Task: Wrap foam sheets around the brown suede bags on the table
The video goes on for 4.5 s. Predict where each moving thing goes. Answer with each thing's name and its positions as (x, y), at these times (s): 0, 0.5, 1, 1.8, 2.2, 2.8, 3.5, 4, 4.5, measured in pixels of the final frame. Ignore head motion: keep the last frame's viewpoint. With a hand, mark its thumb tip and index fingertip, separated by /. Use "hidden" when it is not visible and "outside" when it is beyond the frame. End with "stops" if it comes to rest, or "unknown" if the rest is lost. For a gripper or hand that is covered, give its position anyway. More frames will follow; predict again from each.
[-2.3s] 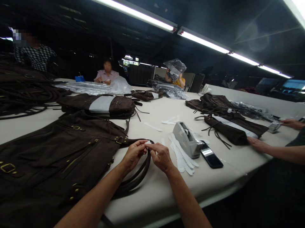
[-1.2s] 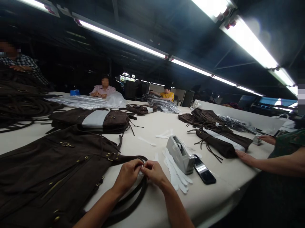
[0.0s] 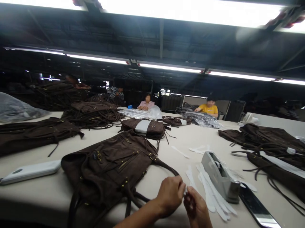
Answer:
brown suede handbag: (112, 168) (111, 168) (111, 169) (110, 167) (111, 166) (101, 169) (90, 146) (130, 170) (133, 174)
narrow white foam strip: (185, 189) (187, 194) (189, 198) (190, 196) (188, 200) (157, 136) (145, 100) (138, 79) (140, 136)
left hand: (184, 185)/(181, 192) (181, 192)/(180, 201) (170, 186)/(170, 192) (182, 198)/(186, 194) (169, 212)/(177, 192) (136, 160)/(136, 165) unknown
right hand: (189, 187)/(189, 196) (184, 195)/(183, 209) (197, 193)/(200, 206) (198, 191)/(203, 209) (200, 196)/(203, 212) (185, 194)/(188, 185) (190, 124)/(198, 126) (174, 127)/(177, 126) (178, 189)/(179, 174)

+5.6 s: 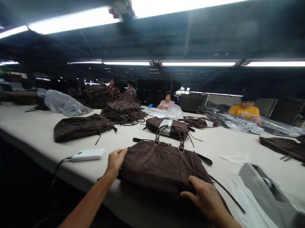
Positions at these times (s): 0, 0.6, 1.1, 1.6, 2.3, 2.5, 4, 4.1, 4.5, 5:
brown suede handbag: (164, 170) (165, 169) (169, 178) (166, 176) (167, 176) (168, 176) (164, 171) (164, 170) (162, 170) (159, 170)
left hand: (129, 146)/(127, 151) (131, 161)/(125, 162) (130, 170)/(124, 169) (149, 190)/(151, 172) (133, 192)/(146, 187) (129, 194)/(145, 189) (131, 190)/(138, 176) unknown
right hand: (182, 192)/(188, 188) (188, 182)/(193, 182) (189, 191)/(188, 189) (190, 194)/(187, 188) (206, 208)/(191, 192) (213, 216)/(195, 196) (197, 219)/(197, 213) (186, 197)/(196, 206) (183, 193)/(178, 179) (194, 179)/(192, 174)

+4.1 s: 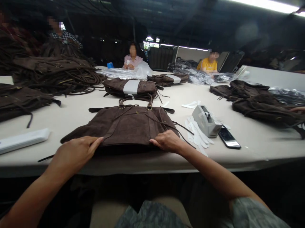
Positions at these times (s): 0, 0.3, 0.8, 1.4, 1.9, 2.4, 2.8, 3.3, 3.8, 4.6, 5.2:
brown suede handbag: (129, 129) (127, 129) (125, 130) (123, 133) (118, 132) (120, 131) (122, 130) (126, 129) (124, 130) (131, 134) (131, 134)
right hand: (151, 142)/(159, 144) (148, 140)/(144, 132) (158, 127)/(157, 125) (164, 122)/(167, 124) (163, 127)/(159, 124) (156, 113)/(158, 113) (160, 115)/(158, 114) stops

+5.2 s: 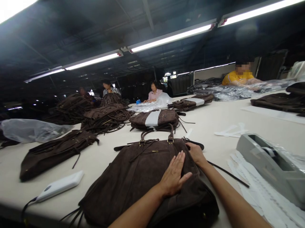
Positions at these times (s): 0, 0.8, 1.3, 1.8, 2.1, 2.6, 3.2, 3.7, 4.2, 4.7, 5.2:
brown suede handbag: (152, 182) (154, 185) (154, 184) (155, 185) (155, 179) (153, 183) (143, 182) (142, 183) (141, 184) (144, 183) (147, 173)
right hand: (184, 149)/(182, 146) (192, 141)/(195, 144) (179, 146)/(185, 156) (182, 146)/(183, 151) (184, 152)/(184, 155) (197, 174)/(209, 188) (196, 182)/(201, 184) (203, 201)/(203, 177) (212, 208)/(200, 190) (185, 157)/(183, 159) (214, 148)/(210, 146)

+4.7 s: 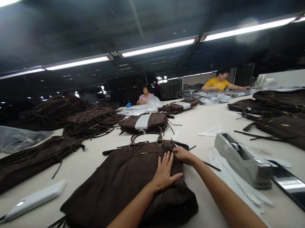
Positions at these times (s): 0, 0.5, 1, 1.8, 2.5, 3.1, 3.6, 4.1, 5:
brown suede handbag: (131, 184) (135, 174) (136, 173) (136, 179) (137, 183) (133, 186) (123, 191) (141, 189) (126, 193)
left hand: (182, 175)/(173, 153) (178, 171)/(174, 154) (178, 175)/(179, 160) (179, 177)/(181, 165) (166, 177)/(163, 163) (154, 186)/(154, 174) (94, 191)/(94, 179) (82, 209)/(79, 197) (75, 212)/(85, 206)
right hand: (170, 156)/(169, 158) (195, 146)/(192, 145) (175, 148)/(170, 148) (189, 147)/(185, 142) (195, 209)/(192, 200) (165, 193)/(162, 175) unknown

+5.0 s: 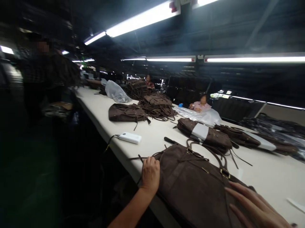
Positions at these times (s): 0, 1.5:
brown suede handbag: (198, 187) (200, 200)
left hand: (155, 164)/(158, 165) (150, 162)/(150, 159)
right hand: (219, 197)/(212, 180) (161, 148)/(163, 150)

